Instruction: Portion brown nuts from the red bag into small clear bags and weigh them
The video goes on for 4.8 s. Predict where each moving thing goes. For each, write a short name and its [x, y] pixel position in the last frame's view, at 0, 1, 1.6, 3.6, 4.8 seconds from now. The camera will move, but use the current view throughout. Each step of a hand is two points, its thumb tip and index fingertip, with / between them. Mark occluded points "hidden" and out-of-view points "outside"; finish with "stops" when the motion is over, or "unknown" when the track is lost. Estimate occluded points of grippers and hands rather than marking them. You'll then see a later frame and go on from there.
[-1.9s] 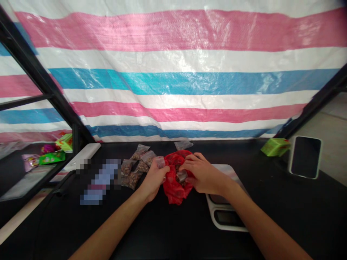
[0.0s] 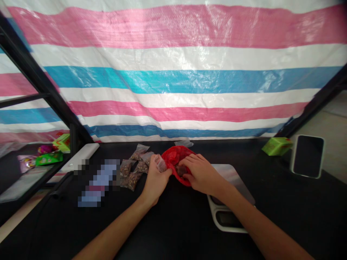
small clear zip bag: [160, 165] [170, 171] [168, 170] [164, 167] [162, 165]
small clear plastic scoop cup: [183, 170] [176, 169] [183, 158] [182, 168] [182, 165]
left hand: [172, 169]/[164, 161] [176, 173]/[177, 168] [171, 168]/[170, 168] [173, 174]/[168, 163] [170, 166]/[167, 162]
right hand: [186, 175]/[180, 170] [182, 171]/[169, 165] [190, 161]/[180, 155] [187, 171]/[181, 166] [187, 170]/[183, 164]

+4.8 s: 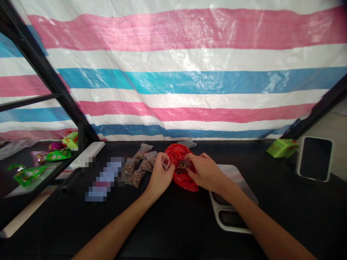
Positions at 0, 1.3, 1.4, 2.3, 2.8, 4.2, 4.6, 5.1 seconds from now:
red plastic bag of nuts: [181, 168] [181, 167] [181, 167] [180, 167] [180, 166] [183, 169] [183, 171] [186, 182]
small clear zip bag: [166, 163] [174, 170] [172, 169] [169, 172] [168, 174] [169, 166] [166, 164] [171, 167]
small clear plastic scoop cup: [185, 164] [180, 167] [179, 163] [183, 168] [185, 169] [186, 166] [185, 168] [177, 165]
left hand: [173, 164]/[170, 161] [180, 171]/[179, 169] [178, 167]/[177, 166] unknown
right hand: [190, 170]/[186, 164] [179, 173]/[177, 166] [184, 166]/[178, 159] [188, 173]/[181, 166] [189, 172]/[184, 167] [193, 168]/[187, 165] [190, 170]/[183, 166] [186, 165]/[173, 159]

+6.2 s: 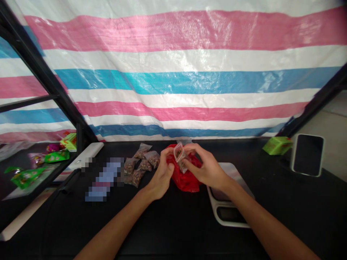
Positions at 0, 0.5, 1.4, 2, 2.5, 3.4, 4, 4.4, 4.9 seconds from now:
small clear zip bag: [181, 157] [222, 174] [217, 168] [216, 166] [212, 162] [192, 170] [217, 175] stops
left hand: [173, 165]/[176, 152] [182, 168]/[184, 174] [179, 170]/[182, 173] [185, 179]/[189, 164] [176, 168]/[180, 160] [171, 170]/[179, 162] [173, 169]/[179, 165] [172, 169]/[178, 165] [171, 166]/[177, 165]
right hand: [184, 160]/[182, 151] [226, 176]/[221, 165] [248, 204]/[251, 187] [214, 167]/[213, 152] [209, 166]/[205, 154] [192, 172]/[183, 158] [208, 158]/[205, 155] [206, 162]/[201, 162] [186, 169]/[179, 172]

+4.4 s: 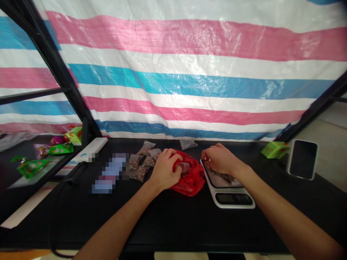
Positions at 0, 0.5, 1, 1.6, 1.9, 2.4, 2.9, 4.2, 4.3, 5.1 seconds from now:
small clear zip bag: [221, 173] [221, 173] [221, 173] [209, 168] [193, 170] [192, 171] [219, 168] [222, 168] [222, 168] [178, 154]
left hand: [177, 165]/[182, 162] [177, 163]/[182, 162] [180, 165]/[185, 162] [174, 158]/[179, 158] [174, 159]/[179, 159] [176, 167]/[181, 160] [176, 163]/[179, 157] [186, 176]/[195, 170] [187, 179]/[194, 172] [186, 162]/[181, 145]
right hand: [209, 161]/[204, 161] [192, 165]/[185, 168] [228, 167]/[224, 152] [208, 171]/[199, 163] [194, 174]/[184, 160] [194, 172]/[185, 159] [217, 170]/[212, 154] [233, 159]/[227, 145] [228, 164]/[224, 148] [182, 155]/[179, 147]

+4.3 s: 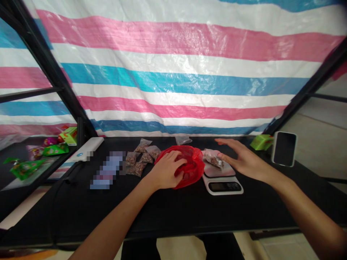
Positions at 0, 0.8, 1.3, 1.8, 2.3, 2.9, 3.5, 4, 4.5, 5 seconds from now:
small clear zip bag: [214, 159] [174, 148] [172, 154] [171, 155] [167, 151] [171, 155] [167, 152] [163, 151] [162, 151] [170, 154]
small clear plastic scoop cup: hidden hidden [181, 153] [181, 161] [178, 155] [176, 152] [180, 163] [179, 164] [177, 163] [177, 150]
left hand: [182, 171]/[189, 165] [181, 155]/[177, 140] [174, 157]/[174, 152] [174, 158]/[175, 153] [169, 154]/[170, 149] [176, 156]/[176, 148] [171, 153]/[170, 150] [167, 151]/[166, 148] [167, 150]/[164, 146] [173, 156]/[173, 151]
right hand: [220, 155]/[216, 141] [177, 148]/[175, 141] [185, 154]/[177, 151] [184, 161]/[179, 159] [183, 155]/[178, 152] [182, 154]/[170, 147] [183, 166]/[177, 162] [185, 166]/[176, 164] [180, 166]/[174, 162] [178, 154]/[174, 147]

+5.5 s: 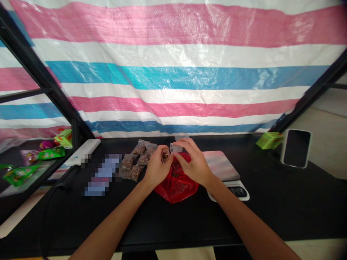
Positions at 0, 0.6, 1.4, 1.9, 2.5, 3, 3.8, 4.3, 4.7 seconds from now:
small clear zip bag: [165, 155] [166, 156] [215, 159] [217, 162] [216, 161] [217, 161] [190, 168] [213, 161] [215, 160]
small clear plastic scoop cup: [176, 148] [177, 155] [178, 165] stops
left hand: [172, 154]/[170, 150] [164, 147]/[167, 146] [167, 151]/[170, 146] [167, 151]/[171, 149] [165, 150]/[170, 149] [165, 150]/[170, 150] [166, 150]/[171, 151] [165, 150]/[170, 151] [169, 157]/[173, 159]
right hand: [179, 154]/[172, 146] [170, 166]/[168, 155] [218, 163]/[215, 156] [227, 155]/[221, 151] [220, 159]/[217, 151] [214, 163]/[214, 153] [189, 171]/[184, 160] [214, 163]/[209, 154] [221, 163]/[213, 151]

